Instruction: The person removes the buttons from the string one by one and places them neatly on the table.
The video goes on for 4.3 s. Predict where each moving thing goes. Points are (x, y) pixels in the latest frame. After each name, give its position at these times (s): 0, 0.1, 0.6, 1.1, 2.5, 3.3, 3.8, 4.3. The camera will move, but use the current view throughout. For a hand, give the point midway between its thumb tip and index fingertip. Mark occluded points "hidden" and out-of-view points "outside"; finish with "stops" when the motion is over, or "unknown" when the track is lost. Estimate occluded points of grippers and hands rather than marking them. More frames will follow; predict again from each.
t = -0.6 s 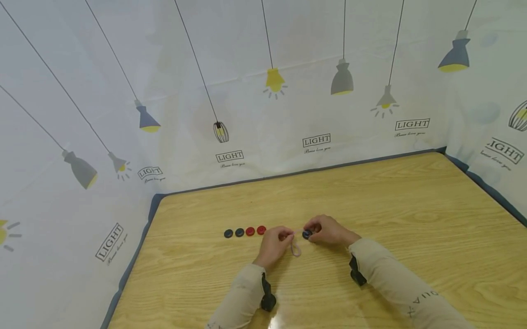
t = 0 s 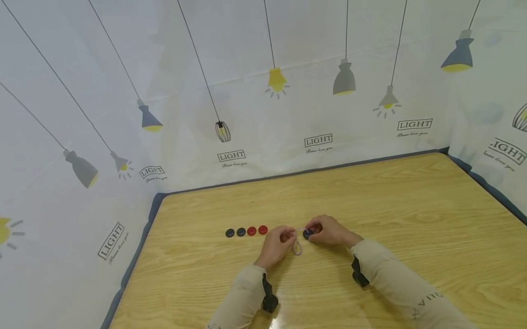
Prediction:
black round button: (308, 234) (308, 234) (305, 232) (304, 232) (300, 229) stops

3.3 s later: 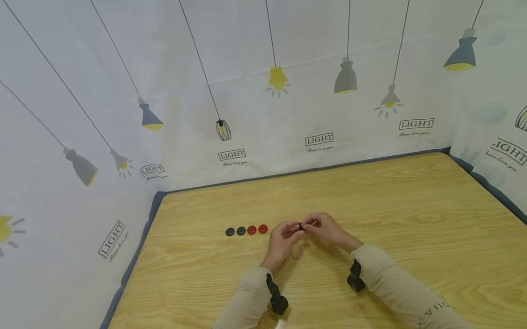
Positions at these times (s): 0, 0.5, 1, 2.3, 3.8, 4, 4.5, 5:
black round button: (301, 227) (302, 226) (299, 226) (284, 224) (274, 223) (273, 222) (273, 225) (276, 227)
thin pale pink string: (297, 249) (298, 249) (299, 249) (312, 220) (332, 224) stops
left hand: (299, 224) (301, 223) (300, 223) (285, 221) (277, 219) stops
right hand: (302, 223) (304, 221) (303, 221) (337, 211) (355, 221) stops

